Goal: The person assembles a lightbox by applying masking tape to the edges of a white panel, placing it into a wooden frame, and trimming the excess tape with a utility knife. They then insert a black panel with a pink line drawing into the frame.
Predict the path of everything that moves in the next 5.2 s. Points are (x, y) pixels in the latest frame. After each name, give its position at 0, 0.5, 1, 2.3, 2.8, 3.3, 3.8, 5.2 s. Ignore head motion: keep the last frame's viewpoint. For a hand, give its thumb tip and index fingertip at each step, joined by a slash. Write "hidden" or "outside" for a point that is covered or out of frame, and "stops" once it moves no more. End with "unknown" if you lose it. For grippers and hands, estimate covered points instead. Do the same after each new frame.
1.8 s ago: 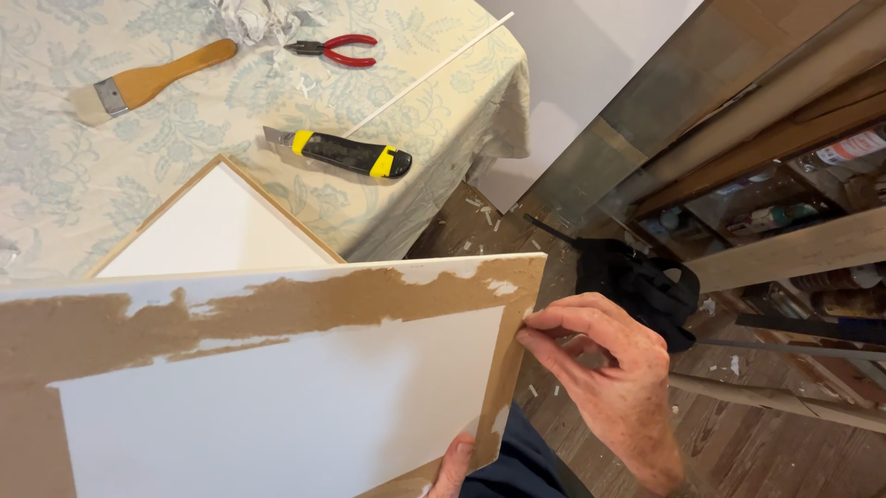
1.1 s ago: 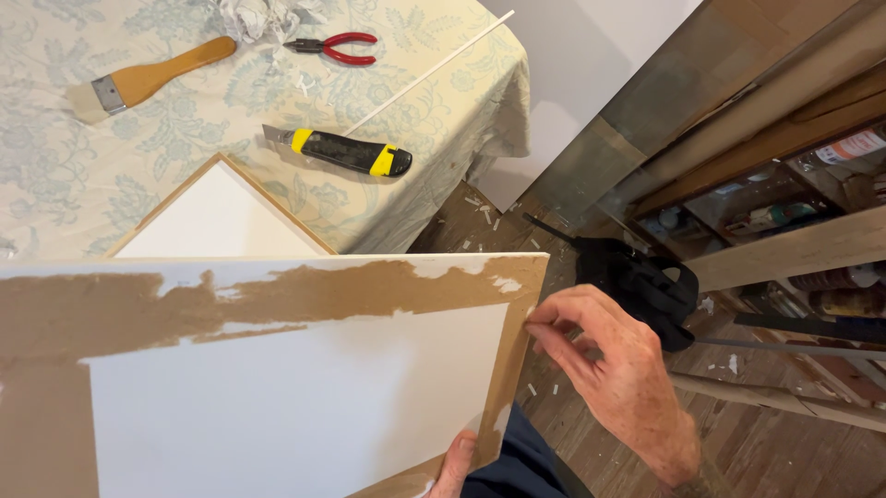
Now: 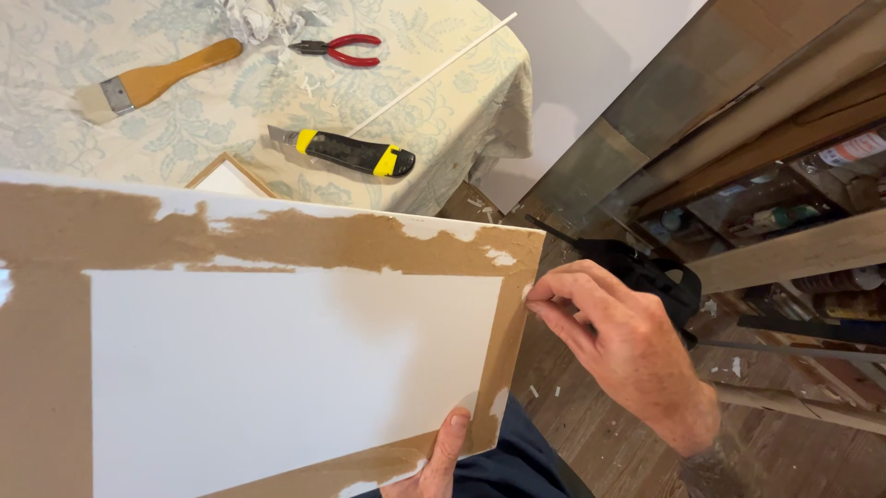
white backing board with brown tape edges: (284, 360) (253, 339) (262, 326) (150, 66) outside outside outside outside
wooden frame with glass pane: (226, 172) (226, 172) (226, 172) (226, 172) (226, 172) (226, 172) (125, 308) outside
black print with pink line drawing and white back: (226, 181) (226, 181) (226, 181) (226, 181) (226, 181) (226, 181) (132, 308) outside
flat brush with wooden handle: (154, 79) (154, 79) (154, 79) hidden (79, 65) (70, 11) (107, 28) (107, 28)
left hand: (468, 413)/(431, 400) (436, 391)/(386, 371) (446, 387)/(403, 359) outside outside outside (63, 427)/(35, 415) outside
right hand: (532, 308)/(537, 297) (554, 402)/(556, 398) (526, 381)/(525, 363) outside (173, 69)/(148, 51) (182, 62)/(191, 60) (279, 229)/(278, 197) (39, 35)/(103, 56)

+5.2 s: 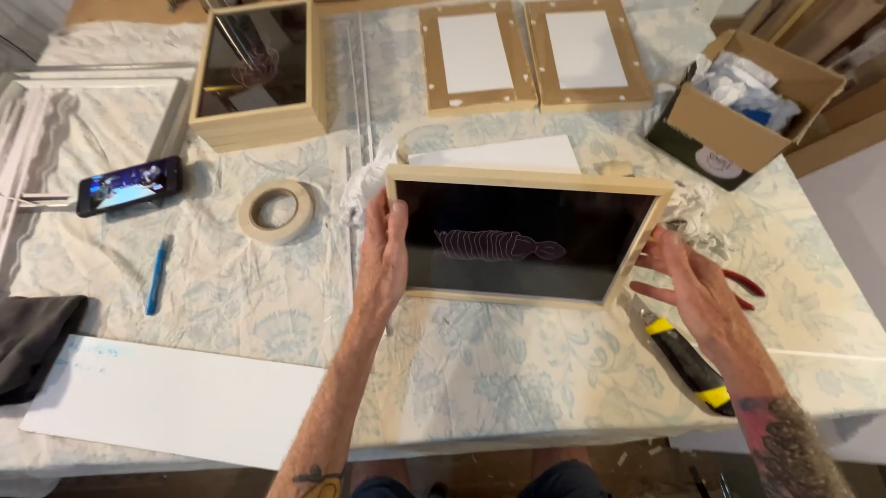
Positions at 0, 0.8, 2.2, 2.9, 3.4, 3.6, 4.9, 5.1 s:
wooden frame with glass pane: (519, 238) (506, 337) (498, 347) (525, 361) (527, 357) (523, 355) (515, 356) (514, 358)
black print with pink line drawing and white back: (515, 243) hidden (498, 347) (525, 361) (527, 357) (523, 355) (515, 356) (514, 358)
yellow and black utility knife: (685, 360) (685, 360) (685, 360) (667, 342) (675, 371) (659, 384) (685, 483) (686, 482)
left hand: (396, 207)/(399, 186) (414, 238)/(388, 209) (424, 293)/(414, 243) (453, 289)/(439, 265) (438, 379)/(422, 349) (454, 397)/(442, 369) (621, 477)/(608, 407) (628, 468)/(622, 399)

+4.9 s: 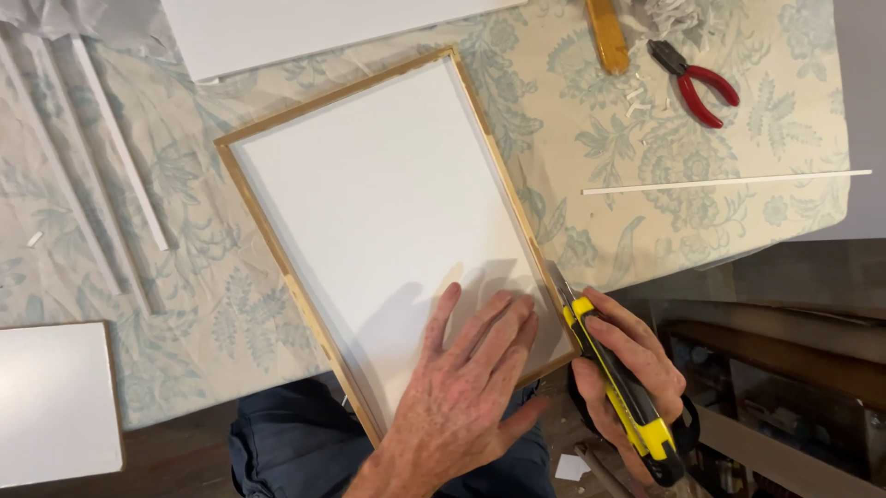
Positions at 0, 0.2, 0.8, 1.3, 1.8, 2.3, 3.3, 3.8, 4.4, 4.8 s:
wooden frame with glass pane: (399, 249) (399, 250) (400, 247) (401, 249) (400, 250) (402, 250) (412, 248) (417, 243) (429, 244) (408, 242)
yellow and black utility knife: (619, 385) (619, 379) (610, 378) (620, 374) (625, 374) (627, 373) (649, 354) (663, 351) (639, 381) (618, 373)
left hand: (546, 403)/(533, 320) (553, 385)/(552, 305) (558, 372)/(556, 295) (549, 379)/(554, 297) (550, 376)/(552, 297) (551, 378)/(556, 297) (485, 274)/(529, 242) (518, 239)/(516, 253) (513, 260)/(517, 265) (513, 287)/(526, 271)
right hand: (582, 365)/(595, 320) (579, 358)/(587, 318) (569, 358)/(576, 324) (578, 357)/(584, 318) (580, 357)/(586, 319) (581, 358)/(581, 316) (612, 347)/(605, 301) (621, 344)/(607, 301) (580, 365)/(581, 321) (570, 355)/(570, 316)

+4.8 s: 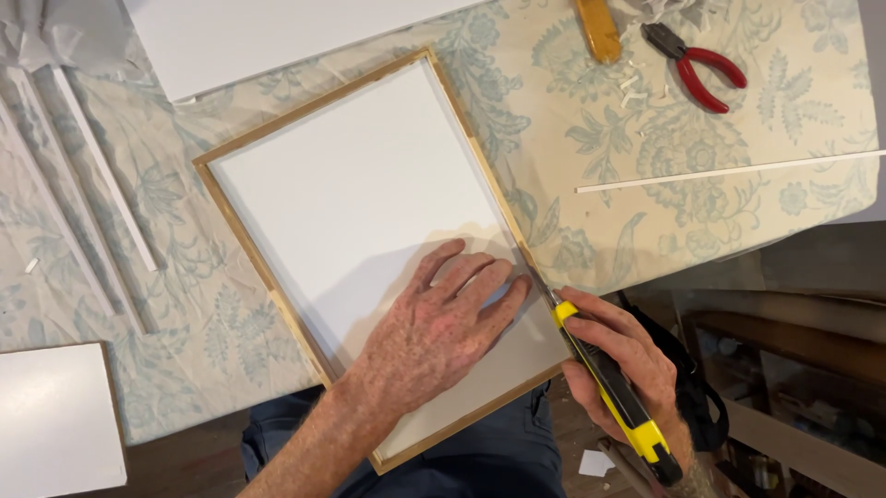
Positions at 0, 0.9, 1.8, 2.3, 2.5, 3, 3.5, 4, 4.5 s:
wooden frame with glass pane: (390, 256) (390, 254) (398, 252) (399, 264) (404, 272) (417, 292) (417, 292) (417, 292) (409, 283)
black print with pink line drawing and white back: (388, 253) (388, 253) (390, 247) (391, 248) (399, 251) (418, 279) (454, 339) (419, 292) (410, 281)
yellow and black utility knife: (613, 387) (623, 376) (652, 353) (748, 295) (716, 186) (649, 143) (653, 132) (678, 144) (678, 144)
left hand: (504, 296)/(517, 279) (520, 303)/(525, 276) (509, 244)/(509, 252) (505, 241)/(501, 263) (505, 234)/(504, 261) (519, 240)/(508, 270) (491, 285)/(470, 306) (489, 228)/(528, 221) (507, 270)/(525, 265)
right hand: (565, 366)/(566, 324) (585, 366)/(571, 304) (617, 348)/(591, 292) (737, 261)/(669, 252) (681, 174)/(676, 176) (603, 162)/(618, 111) (623, 135)/(630, 72) (602, 313)/(592, 276) (554, 382)/(565, 322)

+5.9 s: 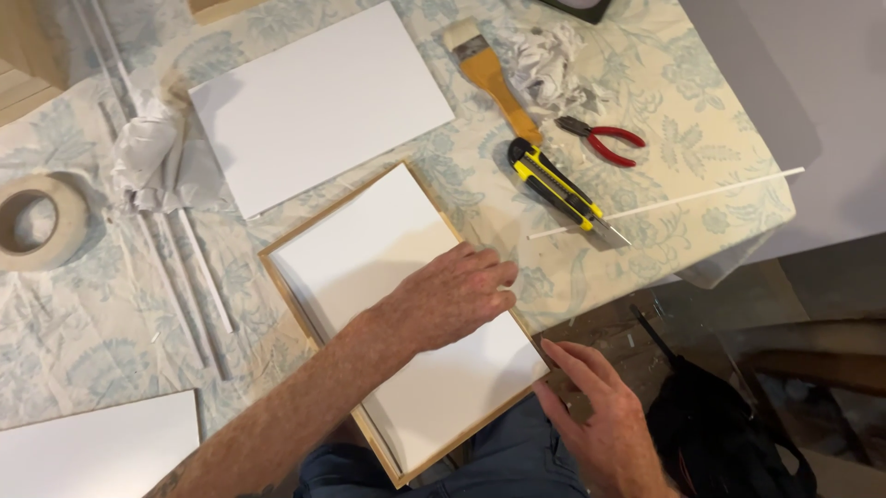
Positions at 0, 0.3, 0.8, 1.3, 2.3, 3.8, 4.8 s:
black print with pink line drawing and white back: (408, 318) (408, 317) (405, 317) (411, 316) (313, 410) (320, 99) (326, 66)
left hand: (492, 292)/(480, 308) (485, 311)/(492, 312) (503, 306)/(499, 318) (497, 328)/(508, 320) (122, 451)/(209, 340) (233, 98)/(201, 111) (221, 156)/(221, 160)
right hand: (539, 387)/(540, 344) (530, 397)/(536, 352) (543, 383)/(532, 360) (564, 375)/(539, 366) (421, 328)/(395, 324) (430, 101)/(441, 89) (407, 111)/(432, 86)

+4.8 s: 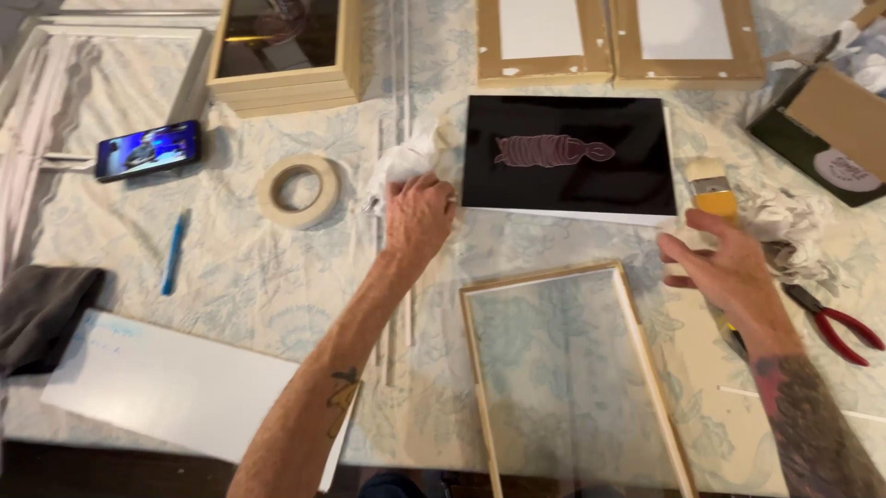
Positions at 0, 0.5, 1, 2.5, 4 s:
wooden frame with glass pane: (570, 387) (570, 387) (570, 387) (313, 444) hidden
crumpled white cloth: (407, 169) (356, 147) (384, 176) stops
left hand: (451, 198)/(447, 200) (391, 182)/(396, 181) (436, 296)/(434, 316) outside/(32, 359) unknown
right hand: (661, 236)/(680, 218) (719, 339)/(718, 300) outside outside/(509, 483) outside

